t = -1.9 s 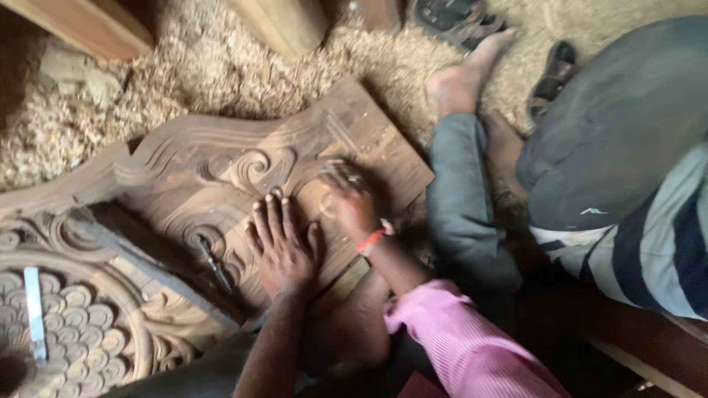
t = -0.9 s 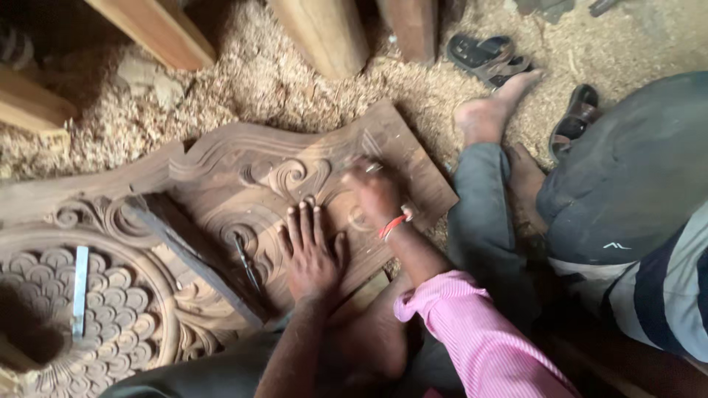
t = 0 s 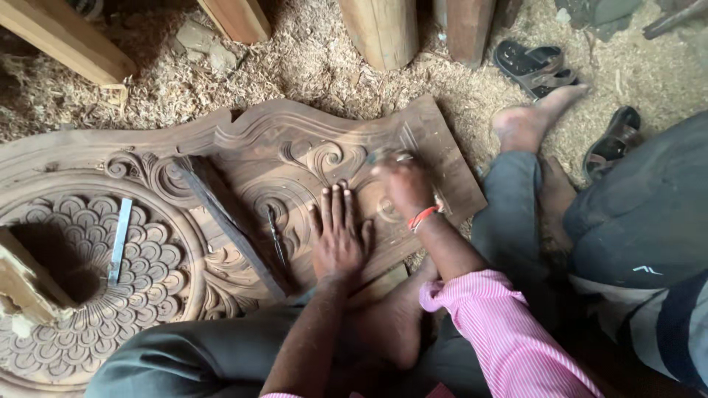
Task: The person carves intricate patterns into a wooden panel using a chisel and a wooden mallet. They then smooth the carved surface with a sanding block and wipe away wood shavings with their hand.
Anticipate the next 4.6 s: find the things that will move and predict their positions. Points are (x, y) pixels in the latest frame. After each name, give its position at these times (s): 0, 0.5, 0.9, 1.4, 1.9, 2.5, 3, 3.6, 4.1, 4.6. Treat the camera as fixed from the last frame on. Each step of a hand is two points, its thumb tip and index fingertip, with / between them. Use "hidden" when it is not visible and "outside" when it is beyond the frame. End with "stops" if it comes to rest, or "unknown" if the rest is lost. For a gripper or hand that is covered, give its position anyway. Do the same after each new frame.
small folded sandpaper piece: (378, 159) (374, 227) (348, 223) (344, 173) (341, 198) hidden hidden (377, 243) hidden hidden
left hand: (370, 221)/(344, 189) (374, 236)/(371, 218) (346, 234)/(342, 209) (346, 208)/(340, 178) (342, 216)/(331, 186) (347, 250)/(340, 214) (349, 242)/(341, 201) (367, 247)/(371, 233) (386, 224)/(399, 202) (386, 210)/(385, 196)
right hand: (379, 170)/(377, 161) (393, 232)/(385, 223) (387, 246)/(383, 233) (375, 247)/(373, 235) (371, 251)/(364, 225) (354, 237)/(344, 222) (348, 223)/(343, 206) (381, 253)/(382, 237) (411, 227)/(406, 209) (414, 210)/(408, 196)

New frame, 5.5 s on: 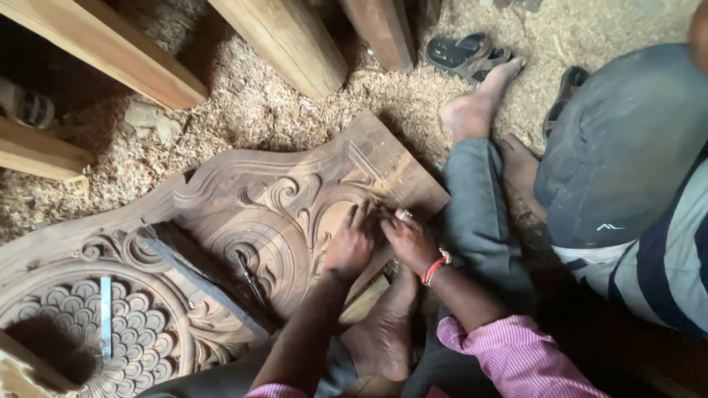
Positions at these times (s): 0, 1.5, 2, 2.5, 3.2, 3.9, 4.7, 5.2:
small folded sandpaper piece: hidden hidden (345, 216) (330, 217) (330, 187) (326, 183) (306, 190) (311, 207)
left hand: (367, 240)/(369, 218) (335, 234)/(333, 207) (337, 255)/(329, 227) (307, 249)/(293, 233) (316, 250)/(291, 225) stops
right hand: (394, 232)/(384, 218) (355, 227)/(350, 217) (353, 223)/(344, 212) (348, 226)/(337, 215) (331, 216)/(322, 203) (332, 201)/(321, 190) (315, 204)/(309, 193) (316, 201)/(311, 189)

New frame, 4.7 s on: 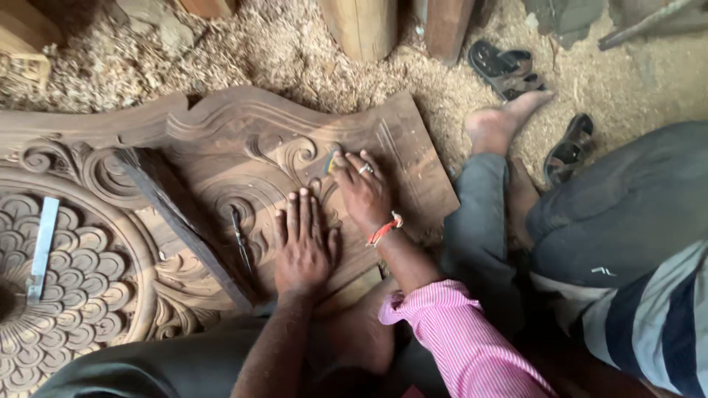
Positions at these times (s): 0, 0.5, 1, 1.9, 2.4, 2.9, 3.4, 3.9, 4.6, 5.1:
small folded sandpaper piece: (333, 163) (331, 181) (324, 143) (282, 162) (328, 187) (361, 231) (321, 197) hidden hidden hidden
left hand: (335, 230)/(311, 196) (335, 228)/(311, 192) (338, 227)/(315, 195) (342, 227)/(320, 198) (341, 230)/(317, 197) (358, 249)/(357, 239) (304, 214)/(320, 188) (284, 192)/(296, 169) (297, 190)/(319, 175) (331, 198)/(340, 193)
right hand: (339, 181)/(336, 167) (337, 177)/(335, 163) (332, 159)/(326, 144) (298, 157)/(288, 137) (339, 186)/(337, 183) (380, 245)/(375, 233) (363, 241)/(355, 230) (363, 244)/(357, 234) (351, 259)/(360, 223) (349, 259)/(355, 224)

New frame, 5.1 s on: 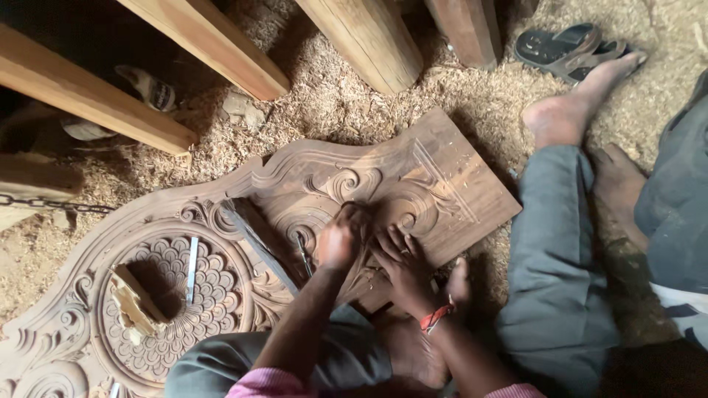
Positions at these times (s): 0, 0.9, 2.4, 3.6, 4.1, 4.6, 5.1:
small folded sandpaper piece: hidden (327, 206) (329, 166) hidden hidden hidden hidden
left hand: (352, 219)/(361, 214) (321, 231)/(323, 208) (336, 222)/(309, 197) (335, 224)/(321, 199) (332, 223)/(319, 198) (316, 226)/(299, 206) (326, 226)/(306, 204)
right hand: (369, 272)/(371, 240) (342, 209)/(326, 198) (344, 182)/(334, 170) (328, 173)/(317, 162) (332, 173)/(321, 163) (312, 192)/(301, 180) (308, 185)/(289, 183)

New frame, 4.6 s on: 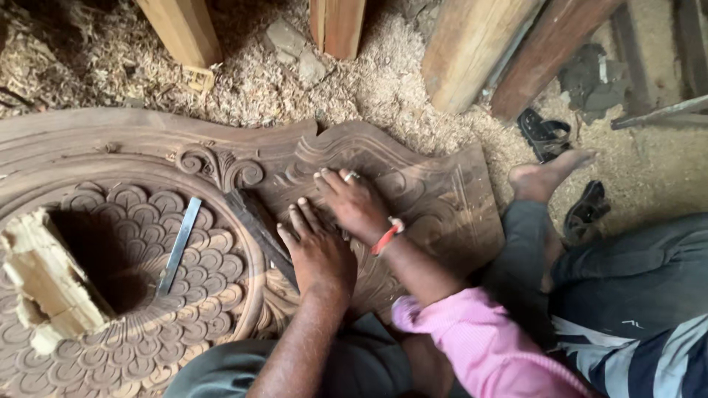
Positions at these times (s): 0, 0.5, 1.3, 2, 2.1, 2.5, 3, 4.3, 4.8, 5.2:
small folded sandpaper piece: hidden hidden hidden hidden hidden (323, 195) (352, 236) (309, 168) (303, 164) (316, 175)
left hand: (344, 245)/(320, 211) (350, 246)/(325, 210) (355, 256)/(337, 223) (358, 260)/(341, 224) (359, 257)/(341, 220) (329, 234)/(322, 242) (334, 233)/(324, 224) (342, 228)/(311, 195) stops
right hand: (335, 198)/(325, 179) (337, 191)/(317, 180) (328, 195)/(306, 178) (319, 191)/(299, 176) (334, 195)/(315, 184) (331, 209)/(330, 183) (345, 248)/(359, 223) (298, 165)/(301, 157) (296, 160)/(300, 153) (302, 159)/(301, 156)

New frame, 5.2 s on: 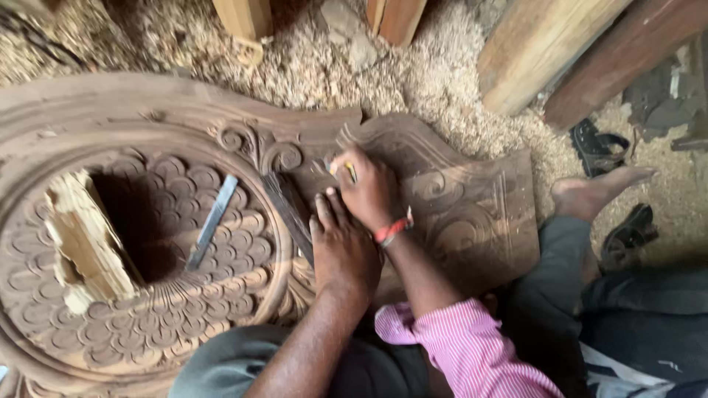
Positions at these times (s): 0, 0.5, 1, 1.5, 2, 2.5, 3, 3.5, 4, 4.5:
small folded sandpaper piece: (346, 170) (338, 154) (333, 145) (347, 166) (424, 190) (456, 302) (440, 301) (439, 310) (415, 322) (422, 319)
dark wooden mallet stick: (297, 227) (297, 227) (297, 227) (297, 227) (297, 227) (297, 227) (297, 227) (297, 227) (276, 243) (258, 220)
left hand: (368, 232)/(341, 192) (373, 236)/(344, 192) (372, 231)/(343, 195) (380, 226)/(343, 189) (374, 248)/(341, 195) (370, 276)/(352, 233) (389, 321)/(386, 285) (360, 281)/(352, 279) (327, 267)/(315, 250) (286, 223)/(238, 211)
right hand: (333, 151)/(333, 147) (336, 147)/(335, 147) (332, 148)/(333, 147) (344, 162)/(343, 150) (422, 187)/(423, 186) (470, 317)/(451, 303) (467, 300)/(433, 296) (464, 321)/(427, 305) (442, 327)/(407, 318) (444, 321)/(409, 324)

